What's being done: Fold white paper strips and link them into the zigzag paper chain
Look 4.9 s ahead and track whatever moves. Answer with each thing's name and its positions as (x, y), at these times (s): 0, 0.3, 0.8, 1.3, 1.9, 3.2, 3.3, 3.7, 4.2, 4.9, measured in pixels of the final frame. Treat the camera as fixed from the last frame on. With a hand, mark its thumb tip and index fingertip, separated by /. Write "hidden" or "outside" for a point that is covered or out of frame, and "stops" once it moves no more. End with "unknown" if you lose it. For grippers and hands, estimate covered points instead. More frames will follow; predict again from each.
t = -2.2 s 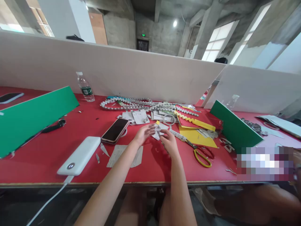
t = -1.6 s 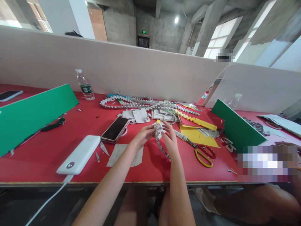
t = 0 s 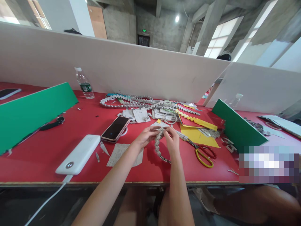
short white zigzag paper chain: (157, 147) (157, 147) (156, 147) (157, 148) (155, 149) (148, 152) (148, 152) (148, 152) (146, 160) (146, 155)
left hand: (160, 132)/(161, 128) (161, 132)/(161, 127) (162, 131)/(162, 127) (164, 131)/(164, 127) (162, 131)/(160, 128) (163, 133)/(162, 128) (164, 134)/(163, 131) (166, 137)/(165, 133) (167, 145)/(168, 143) (164, 135)/(164, 131)
right hand: (165, 131)/(165, 135) (166, 130)/(165, 134) (165, 130)/(163, 135) (166, 129)/(164, 132) (164, 131)/(165, 132) (168, 128)/(168, 125) (168, 129)/(169, 125) (169, 130)/(174, 129) (176, 129)/(179, 131) (167, 129)/(165, 131)

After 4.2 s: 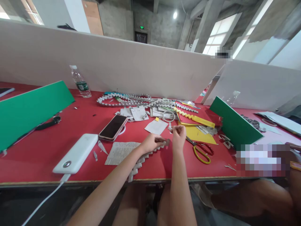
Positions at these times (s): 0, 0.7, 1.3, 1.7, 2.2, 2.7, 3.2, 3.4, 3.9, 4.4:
short white zigzag paper chain: (143, 158) (148, 153) (154, 157) (154, 159) (152, 162) (146, 158) (142, 156) (145, 158) (150, 157) (151, 156)
left hand: (164, 143)/(166, 141) (162, 133)/(161, 129) (159, 130)/(161, 126) (158, 129)/(159, 130) (154, 129)/(155, 131) (153, 127)/(154, 129) (152, 127)/(152, 128) (153, 128)/(153, 128) (152, 126)/(151, 127) (149, 122)/(149, 123)
right hand: (173, 127)/(176, 129) (164, 127)/(162, 129) (159, 128)/(156, 130) (159, 128)/(157, 128) (155, 129)/(154, 126) (152, 128)/(153, 137) (152, 127)/(151, 136) (154, 128)/(153, 137) (150, 131)/(153, 139) (150, 133)/(153, 139)

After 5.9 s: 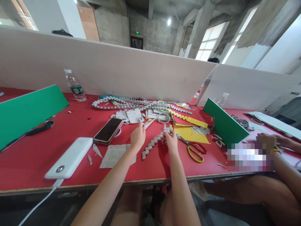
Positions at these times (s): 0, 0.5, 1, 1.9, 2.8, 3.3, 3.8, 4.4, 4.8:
short white zigzag paper chain: (154, 142) (156, 126) (168, 127) (168, 127) (151, 146) (149, 144) (145, 149) (142, 151) (140, 150)
white paper sheet: (149, 124) (144, 116) (153, 127) (116, 120) stops
narrow white paper strip: hidden hidden hidden hidden hidden (194, 128) (192, 128) (171, 133) (152, 128)
left hand: (144, 127)/(146, 127) (138, 123)/(138, 123) (148, 131)/(149, 131) (143, 132)/(145, 126) (150, 132)/(149, 129) (153, 140)/(157, 133) (149, 138)/(155, 132) (147, 138)/(152, 132) (152, 127)/(156, 127)

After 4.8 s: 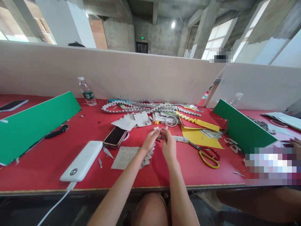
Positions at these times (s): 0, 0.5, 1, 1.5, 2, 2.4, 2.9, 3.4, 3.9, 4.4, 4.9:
short white zigzag paper chain: (149, 155) (149, 155) (149, 155) (149, 155) (149, 155) (151, 152) (159, 154) (161, 160) (162, 161) (164, 163) (165, 164)
narrow white paper strip: (160, 131) (163, 133) (158, 130) (157, 130) (158, 133) (166, 135) (166, 135) (164, 136) (167, 136) stops
left hand: (160, 130)/(165, 130) (164, 135)/(166, 133) (159, 133)/(158, 132) (158, 133)/(158, 130) (160, 134)/(158, 130) (155, 138)/(156, 131) (161, 140)/(161, 128) (163, 136)/(164, 133) stops
right hand: (163, 138)/(161, 129) (168, 136)/(165, 129) (162, 135)/(161, 126) (158, 135)/(158, 127) (160, 137)/(158, 132) (167, 136)/(166, 136) (167, 136)/(166, 137) (165, 139)/(162, 138) (171, 134)/(170, 135) (170, 134)/(170, 135) (169, 136)/(168, 139)

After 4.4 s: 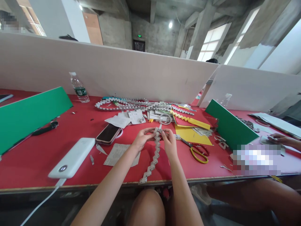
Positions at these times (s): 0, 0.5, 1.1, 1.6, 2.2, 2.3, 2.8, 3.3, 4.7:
right hand: (163, 131)/(162, 132) (161, 133)/(160, 136) (162, 133)/(160, 134) (161, 131)/(160, 132) (161, 132)/(160, 132) (160, 132)/(159, 133) (161, 136)/(160, 137) (160, 134)/(160, 136) (160, 133)/(156, 129)

